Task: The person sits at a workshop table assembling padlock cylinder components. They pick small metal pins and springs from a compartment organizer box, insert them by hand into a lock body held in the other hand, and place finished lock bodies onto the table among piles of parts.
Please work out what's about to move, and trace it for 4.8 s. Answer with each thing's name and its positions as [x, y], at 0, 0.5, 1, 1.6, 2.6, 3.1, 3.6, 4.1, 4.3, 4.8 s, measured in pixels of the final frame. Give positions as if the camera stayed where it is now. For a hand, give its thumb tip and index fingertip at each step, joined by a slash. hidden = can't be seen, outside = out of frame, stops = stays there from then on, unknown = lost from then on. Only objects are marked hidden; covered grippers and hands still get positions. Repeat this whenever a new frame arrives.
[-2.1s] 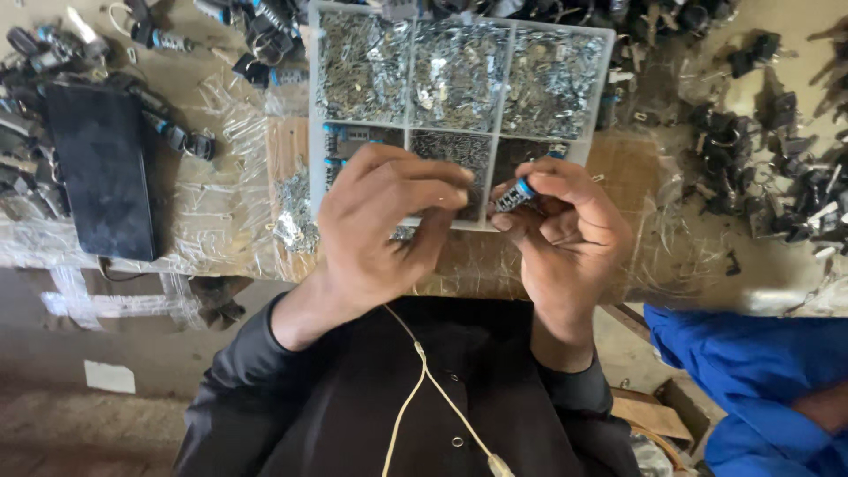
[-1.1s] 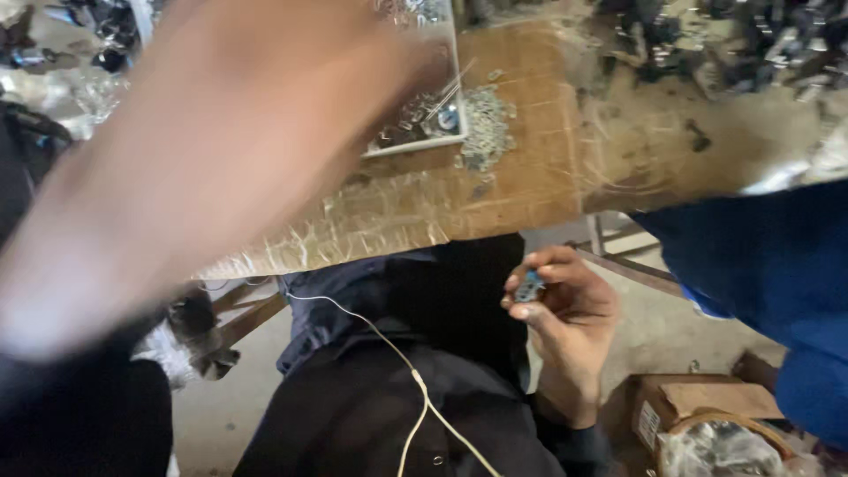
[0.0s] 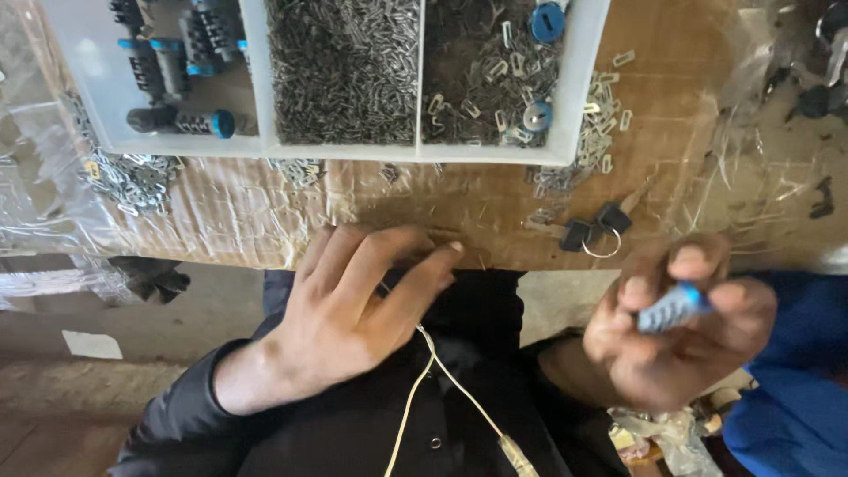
grey lock cylinder with blue cap: [670, 309] [529, 328] [469, 303] [394, 307] [447, 334] [435, 305] [419, 306] [518, 340] [494, 323] [455, 309]
left hand: [438, 276]/[464, 244] [428, 289]/[451, 266] [412, 320]/[415, 292] [339, 314]/[330, 297] [356, 236]/[343, 184] [371, 320]/[368, 311] [383, 324]/[394, 313] [493, 264]/[500, 191] [439, 307]/[460, 288] [420, 339]/[451, 319]
right hand: [675, 320]/[708, 271] [510, 363]/[550, 321] [460, 323]/[479, 284] [394, 327]/[402, 282] [433, 353]/[455, 301] [427, 328]/[444, 282] [408, 341]/[422, 302] [493, 367]/[529, 327] [478, 351]/[506, 307] [442, 342]/[460, 299]

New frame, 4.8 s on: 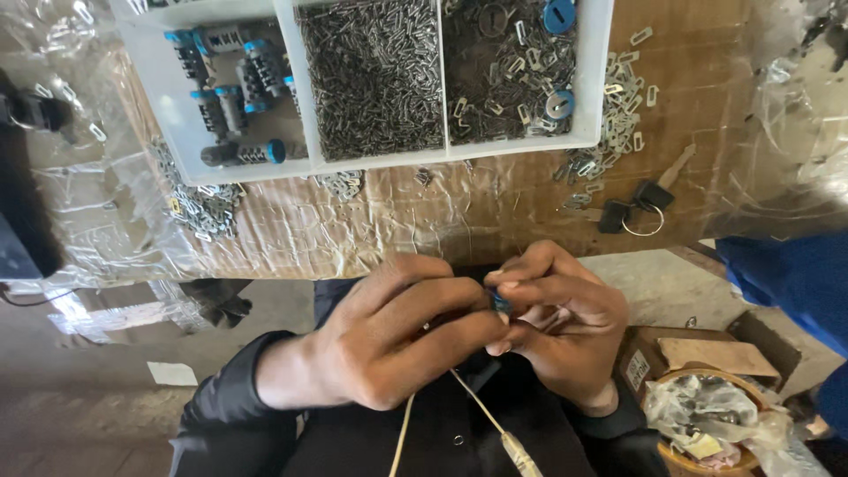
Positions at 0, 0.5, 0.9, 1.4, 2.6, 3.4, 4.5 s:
grey lock cylinder with blue cap: [501, 305] [581, 320] [532, 311] [488, 289] [568, 329] [462, 318] [439, 311]
left hand: [469, 333]/[497, 308] [528, 260]/[531, 196] [483, 334]/[490, 324] [461, 322]/[469, 303] [480, 282]/[500, 249] [418, 344]/[409, 277] [353, 260]/[296, 200]
right hand: [491, 338]/[505, 294] [565, 352]/[593, 304] [522, 342]/[544, 293] [479, 324]/[494, 275] [554, 362]/[586, 319] [470, 350]/[470, 306] [444, 344]/[440, 289]

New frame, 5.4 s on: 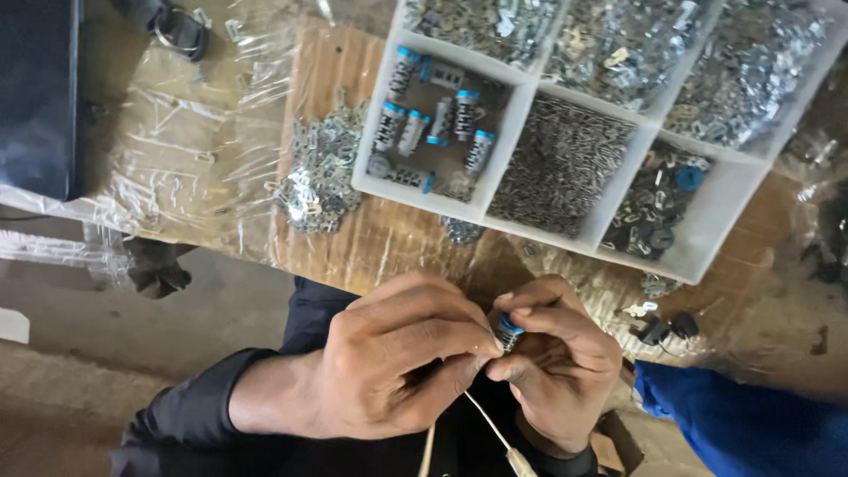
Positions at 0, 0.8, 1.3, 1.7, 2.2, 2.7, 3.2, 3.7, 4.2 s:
grey lock cylinder with blue cap: [507, 334] [559, 378] [547, 367] [508, 374] [749, 354] [574, 204] [565, 296] outside hidden
pair of black-headed keys on a ring: [668, 331] [668, 331] [668, 331] [668, 331] [603, 258] [522, 168] [439, 200] outside hidden
left hand: [482, 355]/[487, 342] [577, 414]/[600, 418] [554, 399]/[569, 394] [515, 403]/[517, 386] [608, 327]/[615, 301] [498, 211]/[511, 173] [436, 163]/[446, 156] outside [432, 156]/[449, 131]
right hand: [495, 355]/[515, 314] [539, 409]/[562, 365] [522, 401]/[561, 353] [499, 409]/[512, 355] [771, 352]/[785, 325] [550, 161]/[562, 138] [465, 163]/[487, 137] [535, 413]/[581, 356] [609, 139]/[626, 84]

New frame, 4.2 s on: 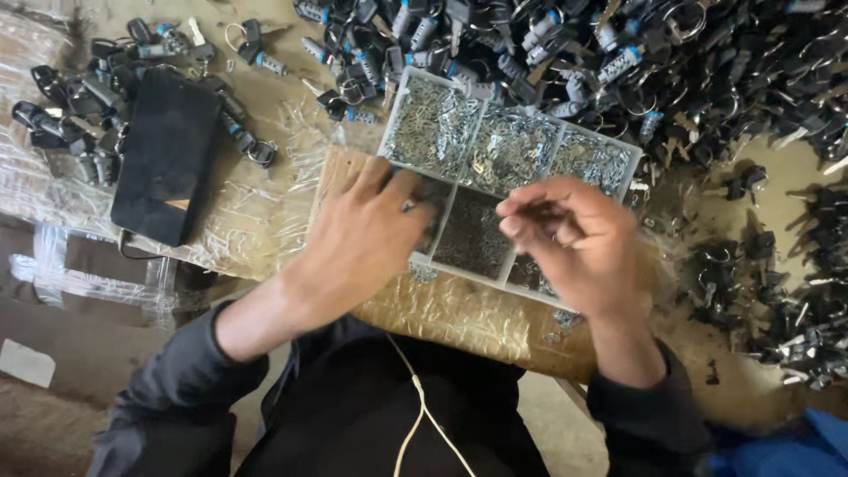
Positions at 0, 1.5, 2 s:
left hand: [406, 230]/[418, 214] [454, 251]/[467, 233] [473, 255]/[483, 236]
right hand: [508, 222]/[513, 192] [536, 238]/[531, 217] [514, 261]/[534, 215]

